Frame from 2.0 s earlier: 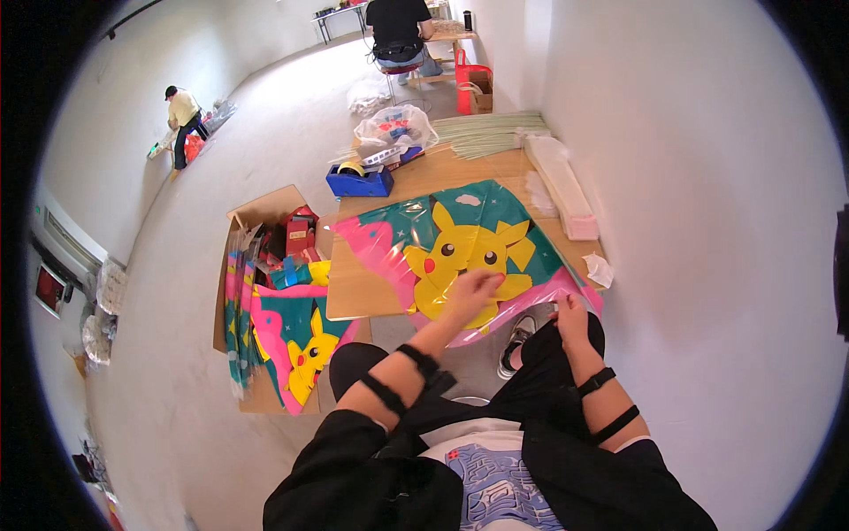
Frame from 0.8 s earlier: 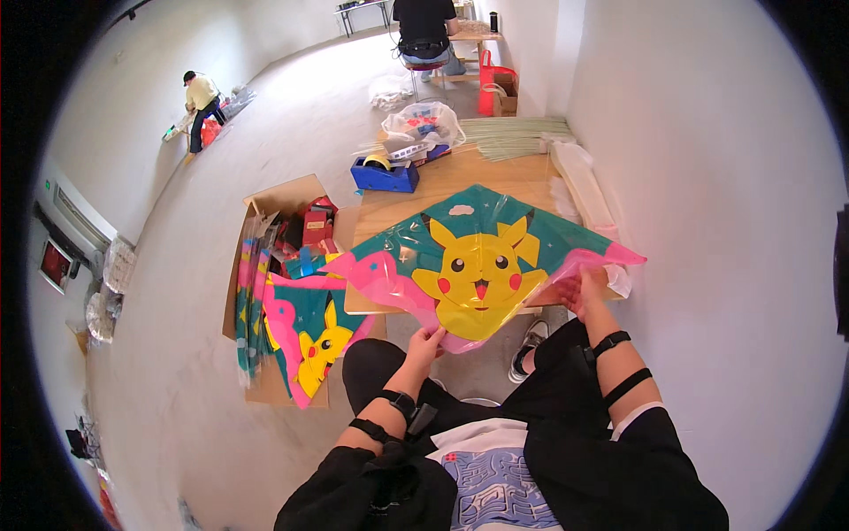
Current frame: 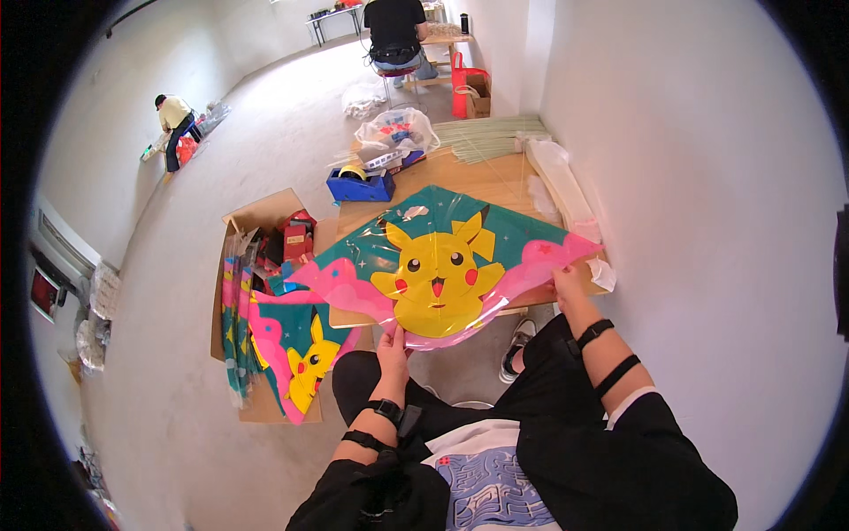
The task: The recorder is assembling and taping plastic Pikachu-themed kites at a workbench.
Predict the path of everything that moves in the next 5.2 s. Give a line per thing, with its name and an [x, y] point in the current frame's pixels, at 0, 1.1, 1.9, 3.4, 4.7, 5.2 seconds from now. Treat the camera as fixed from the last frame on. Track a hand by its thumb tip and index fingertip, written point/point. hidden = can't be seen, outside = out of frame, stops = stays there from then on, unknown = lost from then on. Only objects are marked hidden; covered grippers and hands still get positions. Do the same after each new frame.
left hand: [399, 327]/[402, 323] [437, 346]/[441, 342] [452, 339]/[454, 342] [422, 354]/[418, 362] [303, 290]/[296, 285] [295, 296]/[291, 291]
right hand: [550, 267]/[551, 262] [532, 308]/[529, 283] [531, 311]/[521, 290] [446, 292]/[447, 263] [449, 288]/[441, 259] unknown

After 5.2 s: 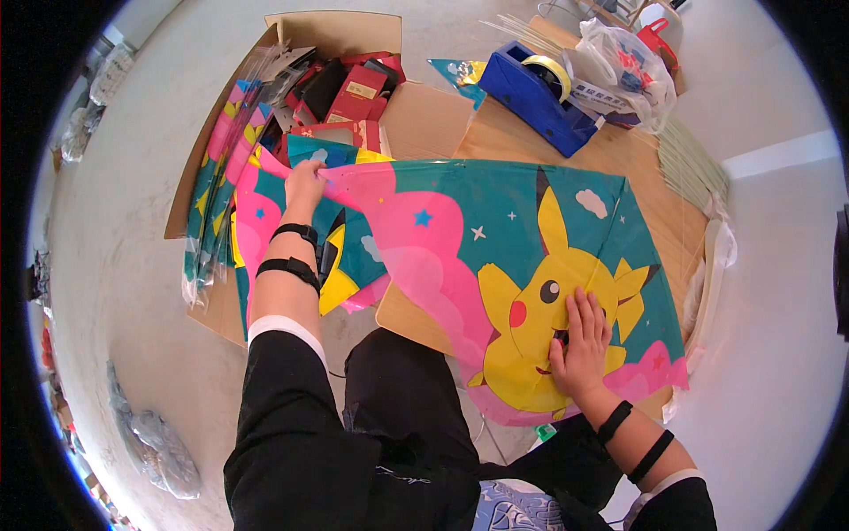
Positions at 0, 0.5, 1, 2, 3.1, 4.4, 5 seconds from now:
blue plastic ribbon: [322, 154] [280, 108] [231, 146] outside [346, 487] [335, 506] [487, 512]
blue plastic ribbon: hidden [276, 109] [95, 320] hidden outside [730, 330] [733, 346]
left hand: [322, 175]/[320, 165] [268, 89]/[259, 97] [93, 265]/[64, 293] outside outside outside outside

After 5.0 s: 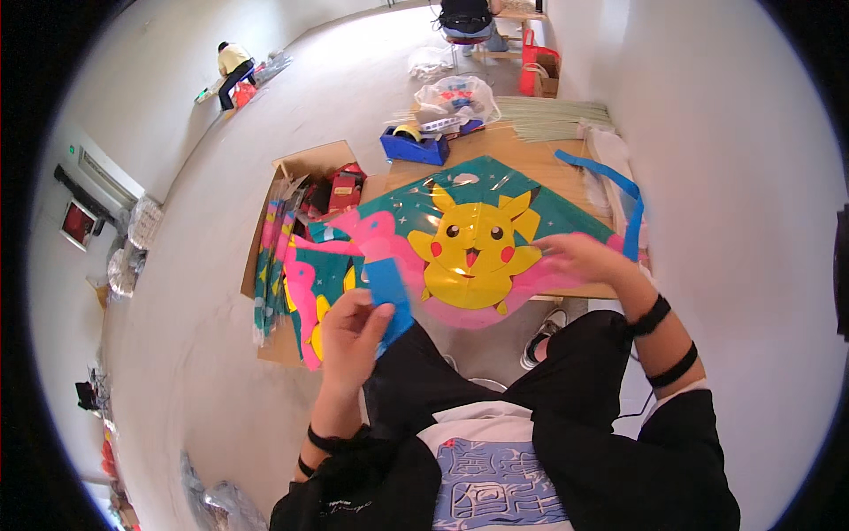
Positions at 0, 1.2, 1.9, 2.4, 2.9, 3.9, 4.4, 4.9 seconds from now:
blue plastic ribbon: [389, 300] [574, 332] [590, 332] [565, 317] [567, 323] [476, 335] [477, 340] [477, 367]
left hand: [383, 306]/[376, 301] [468, 398]/[485, 362] [506, 402]/[521, 385] [446, 341]/[449, 339] [461, 334]/[462, 309] [459, 331]/[459, 324] [473, 345]/[465, 342] [449, 344]/[458, 349]
right hand: [554, 267]/[541, 250] [631, 240]/[620, 231] [683, 248]/[674, 233] [728, 289]/[724, 275] [624, 294]/[621, 286] [492, 377]/[513, 367] [487, 364]/[491, 352] [485, 369]/[489, 358]

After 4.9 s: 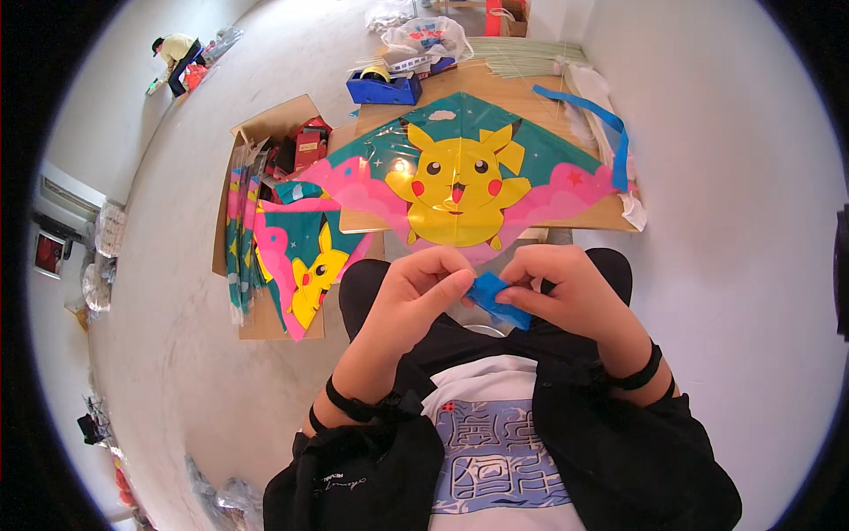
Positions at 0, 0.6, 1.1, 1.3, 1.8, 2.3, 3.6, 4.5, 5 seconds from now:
blue plastic ribbon: [497, 299] [521, 258] [545, 258] [525, 254] [477, 256] [491, 288] [498, 283] [437, 289] [368, 290]
left hand: [464, 275]/[472, 281] [514, 341]/[518, 296] [449, 319]/[455, 316] [412, 291]/[414, 289] [406, 263]/[408, 257] [455, 281]/[476, 266] [488, 297]/[489, 279] [245, 389]/[246, 385] [445, 323]/[417, 248]
right hand: [506, 301]/[508, 287] [533, 241]/[540, 244] [675, 199]/[662, 191] [674, 219]/[664, 215] [698, 205]/[695, 199] [516, 313]/[514, 282] [511, 307]/[516, 274] [651, 205]/[647, 210] [499, 241]/[490, 246]

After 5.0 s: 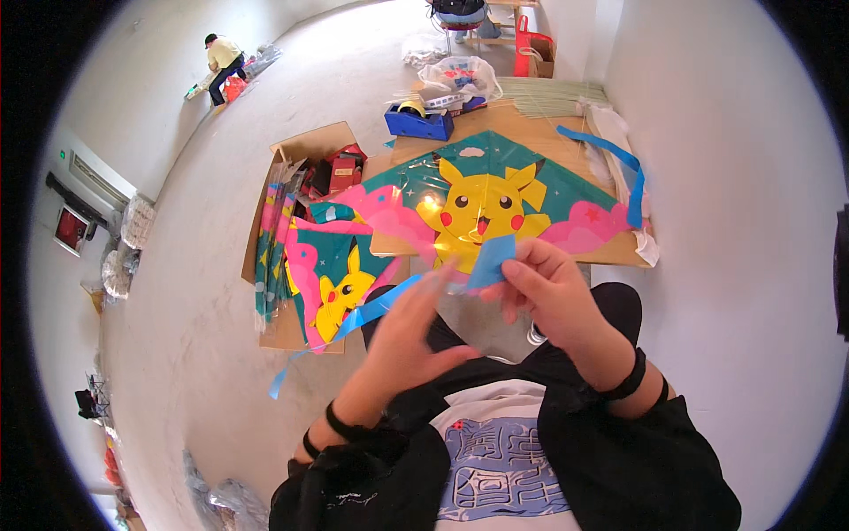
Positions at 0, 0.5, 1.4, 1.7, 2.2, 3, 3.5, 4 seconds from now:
blue plastic ribbon: [398, 296] [502, 297] [410, 299] [376, 305] stops
left hand: [463, 335]/[442, 266] [495, 296]/[517, 303] [412, 294]/[413, 290] [379, 304]/[377, 310] [377, 298]/[374, 301] [382, 301]/[379, 305] stops
right hand: [513, 261]/[505, 265] [548, 258]/[542, 254] [500, 181]/[498, 172] [471, 143]/[473, 140] [443, 114]/[449, 114] [474, 107]/[484, 111] [474, 110]/[485, 114] [474, 126]/[486, 123]

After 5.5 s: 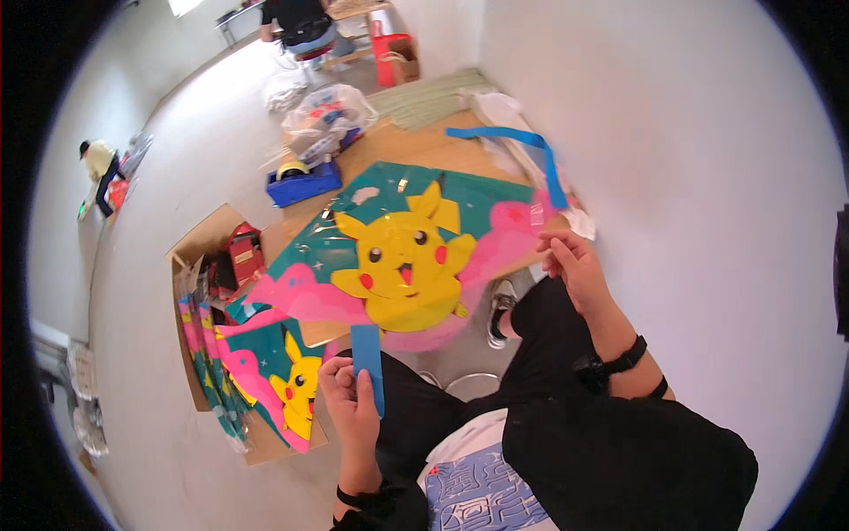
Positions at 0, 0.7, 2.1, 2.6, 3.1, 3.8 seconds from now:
blue plastic ribbon: [367, 365] [401, 372] [406, 366] [413, 364] [412, 370] [409, 376]
left hand: [364, 373]/[347, 361] [395, 380]/[389, 365] [402, 375]/[399, 364] [408, 371]/[406, 362] [407, 378]/[403, 367] [404, 385]/[402, 375]
right hand: [558, 239]/[545, 235] [593, 266]/[592, 272] [565, 246]/[562, 251] [565, 245]/[563, 244] [567, 243]/[566, 238] [576, 253]/[573, 233]

